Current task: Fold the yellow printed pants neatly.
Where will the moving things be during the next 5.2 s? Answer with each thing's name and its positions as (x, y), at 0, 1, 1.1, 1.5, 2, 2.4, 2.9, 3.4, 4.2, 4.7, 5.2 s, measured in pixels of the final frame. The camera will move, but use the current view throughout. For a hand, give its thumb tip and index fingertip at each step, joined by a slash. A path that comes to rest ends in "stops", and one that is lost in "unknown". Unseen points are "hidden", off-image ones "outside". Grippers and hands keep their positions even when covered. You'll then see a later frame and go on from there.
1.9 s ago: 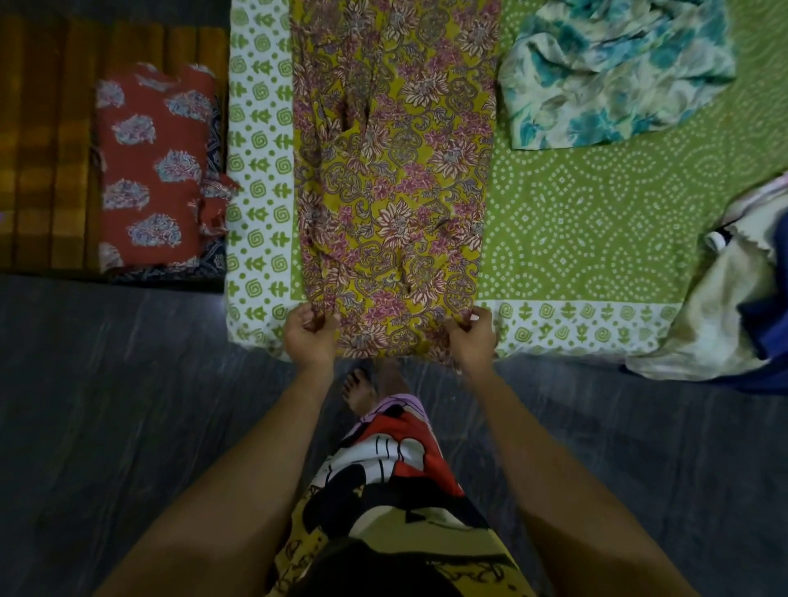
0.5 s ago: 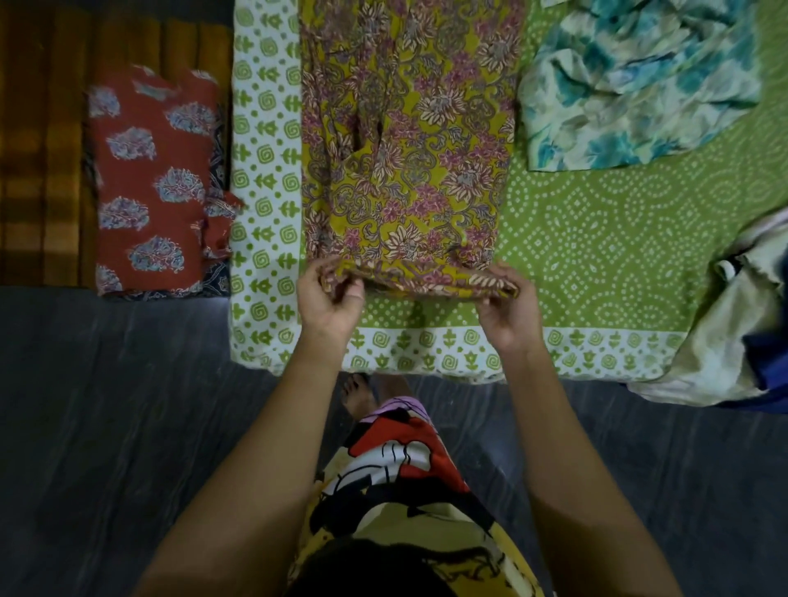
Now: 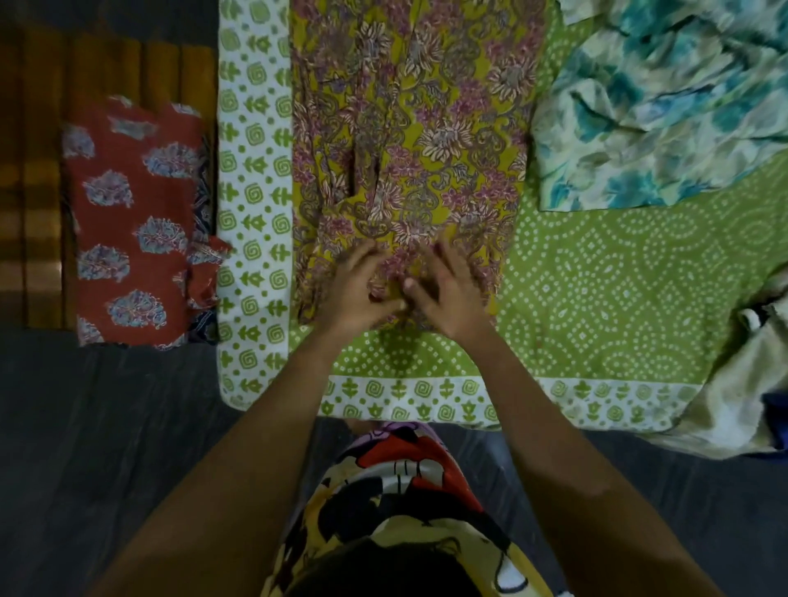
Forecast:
yellow floral printed pants: (412, 160) (403, 276) (403, 270) (405, 254) (405, 250) (405, 249) (406, 276) (407, 251) (402, 250) (396, 258) (301, 259)
left hand: (402, 310)/(387, 252) (351, 407)/(356, 409) (352, 389)/(367, 372) (360, 302)/(381, 262) (369, 360)/(381, 293) (350, 352)/(388, 307) (352, 294)/(364, 268) (363, 196)/(371, 161) (361, 278)/(340, 273) (393, 282)/(397, 278) (258, 235)/(259, 220)
right hand: (407, 289)/(428, 243) (457, 404)/(442, 396) (464, 387)/(450, 373) (466, 296)/(455, 256) (416, 368)/(423, 301) (448, 357)/(429, 310) (477, 295)/(464, 268) (465, 199)/(459, 168) (390, 222)/(407, 180) (383, 235)/(406, 203) (295, 218)/(324, 214)

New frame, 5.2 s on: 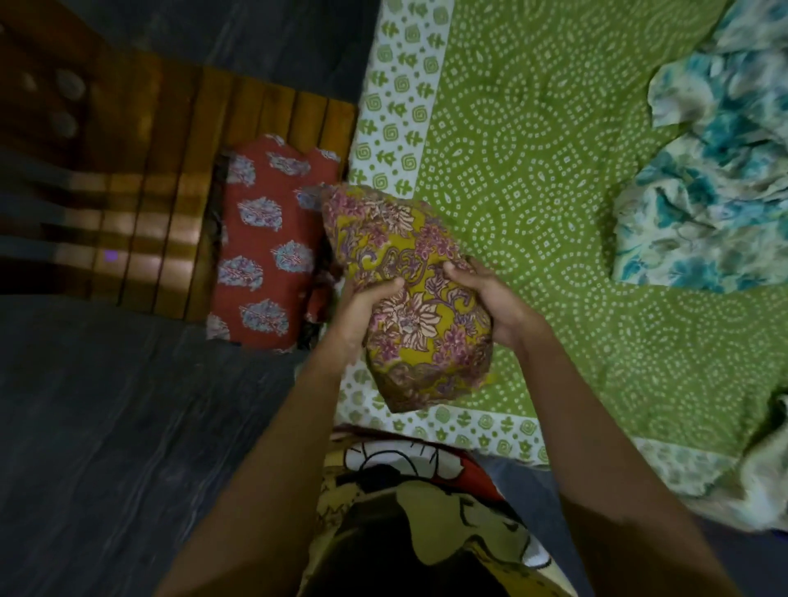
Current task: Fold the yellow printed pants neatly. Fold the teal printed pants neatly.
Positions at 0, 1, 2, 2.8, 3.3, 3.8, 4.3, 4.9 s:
yellow floral printed pants: (410, 295) (263, 236) (288, 234) stops
teal and white floral pants: (717, 166) (717, 166) (717, 166) (717, 166) (717, 166) (720, 174) (739, 166) outside
left hand: (401, 278)/(390, 262) (238, 250)/(250, 246) outside outside (733, 230)/(707, 232) (641, 242)/(618, 249) (700, 208)/(685, 217) outside
right hand: (433, 269)/(438, 262) (264, 237)/(277, 239) outside outside outside/(744, 263) (679, 255)/(669, 245) (711, 252)/(706, 229) outside

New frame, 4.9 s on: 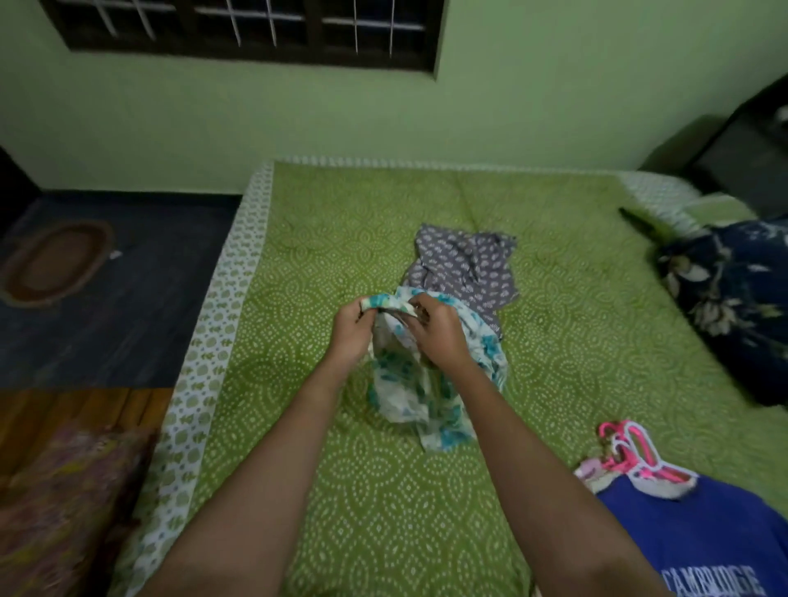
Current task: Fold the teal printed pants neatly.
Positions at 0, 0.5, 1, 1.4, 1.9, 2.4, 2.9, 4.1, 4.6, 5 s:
teal and white floral pants: (425, 367) (396, 326) (401, 329) (395, 320) (389, 313) (334, 331) (362, 312) (360, 319) (350, 326) (330, 344)
left hand: (372, 311)/(383, 306) (310, 226)/(313, 220) (380, 292)/(360, 304) (339, 266)/(325, 283) (347, 268)/(366, 258) (241, 147)/(291, 167) (325, 256)/(297, 261) (337, 299)/(329, 279) (290, 200)/(304, 220) (277, 201)/(291, 224)
right hand: (402, 313)/(410, 310) (409, 287)/(421, 311) (385, 217)/(367, 221) (377, 189)/(361, 178) (346, 166)/(355, 152) (324, 274)/(329, 269) (408, 141)/(390, 146) (397, 181)/(384, 184) (418, 202)/(417, 235) (342, 260)/(348, 275)

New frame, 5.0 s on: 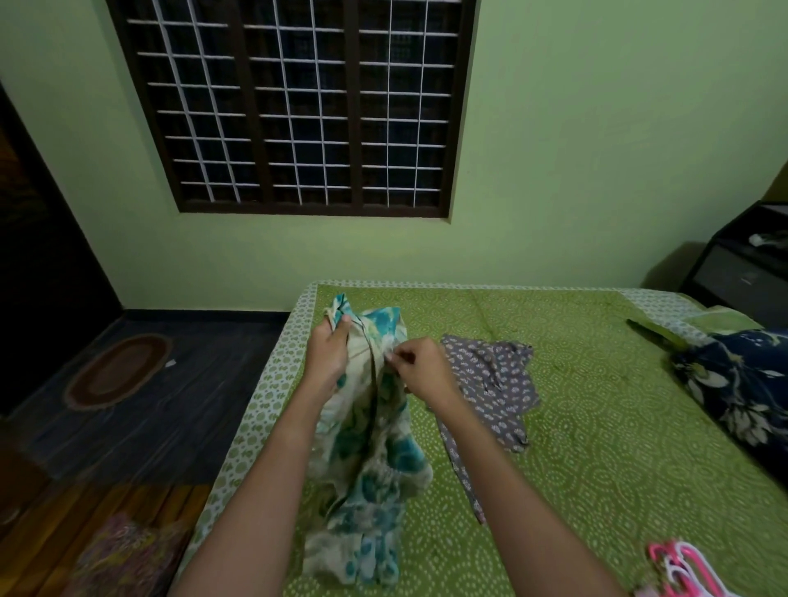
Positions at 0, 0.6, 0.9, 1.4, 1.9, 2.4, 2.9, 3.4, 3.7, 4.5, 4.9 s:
teal and white floral pants: (366, 437) (402, 429) (400, 420) (394, 414) (411, 392) (398, 400) (398, 440) (408, 433) (405, 431) (381, 436) (380, 416)
left hand: (345, 312)/(353, 328) (354, 315)/(362, 348) (380, 353)/(382, 368) (329, 319)/(352, 320) (322, 306)/(346, 318) (301, 307)/(316, 311) (324, 333)/(331, 330) (351, 334)/(340, 321) (324, 346)/(322, 338) (372, 357)/(380, 318) (349, 317)/(344, 284)
right hand: (386, 352)/(390, 364) (436, 310)/(413, 315) (451, 304)/(418, 306) (522, 315)/(459, 329) (535, 299)/(492, 305) (537, 317)/(509, 320) (488, 373)/(491, 379) (467, 342)/(471, 357) (499, 344)/(501, 345) (433, 336)/(438, 331) (457, 362)/(449, 348)

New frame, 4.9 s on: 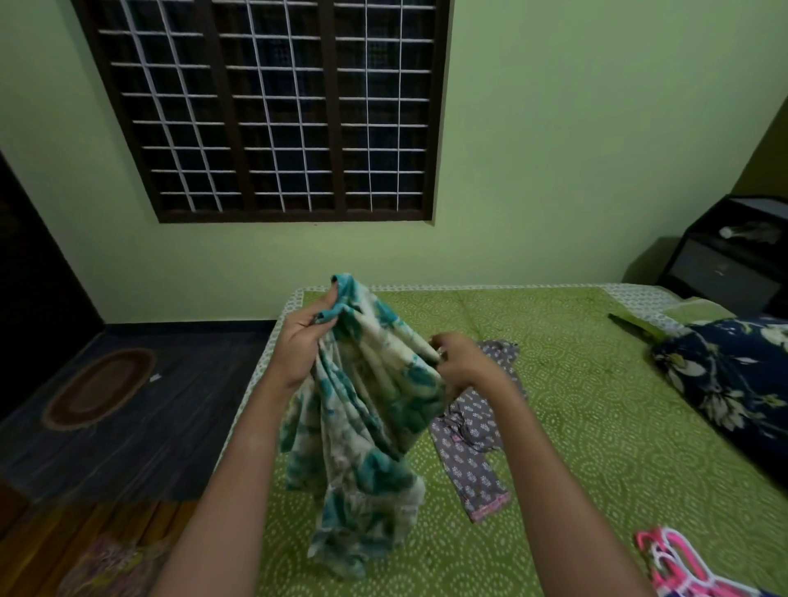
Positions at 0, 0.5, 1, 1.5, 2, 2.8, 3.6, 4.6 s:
teal and white floral pants: (363, 418) (381, 410) (390, 404) (450, 437) (417, 391) (440, 392) (459, 420) (380, 398)
left hand: (329, 321)/(324, 289) (324, 308)/(321, 278) (292, 287)/(308, 286) (416, 348)/(412, 296) (353, 260)/(364, 247) (361, 323)/(347, 298) (409, 362)/(412, 357) (363, 302)/(359, 297)
right hand: (438, 361)/(430, 348) (462, 345)/(430, 349) (445, 301)/(461, 295) (439, 279)/(435, 252) (505, 249)/(509, 222) (489, 237)/(476, 220) (483, 285)/(478, 291) (486, 297)/(493, 296)

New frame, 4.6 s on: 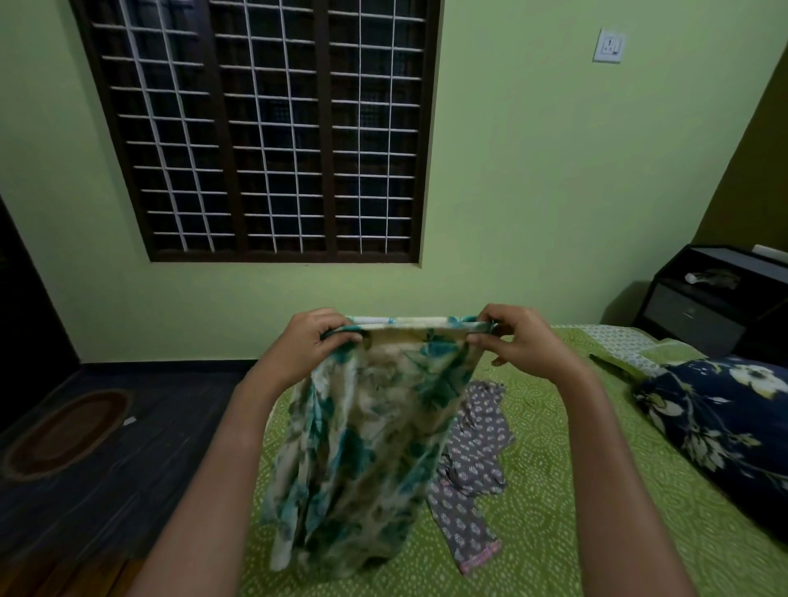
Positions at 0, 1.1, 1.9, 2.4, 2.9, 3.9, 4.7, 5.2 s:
teal and white floral pants: (369, 437) (396, 435) (360, 433) (364, 333) (358, 499) outside outside outside
left hand: (356, 342)/(352, 338) (318, 322)/(319, 301) (306, 320)/(301, 310) (302, 277)/(294, 262) (291, 527)/(293, 511) outside outside outside
right hand: (469, 338)/(475, 338) (460, 312)/(469, 304) (400, 312)/(399, 313) (412, 273)/(412, 269) (415, 516)/(418, 510) outside outside outside

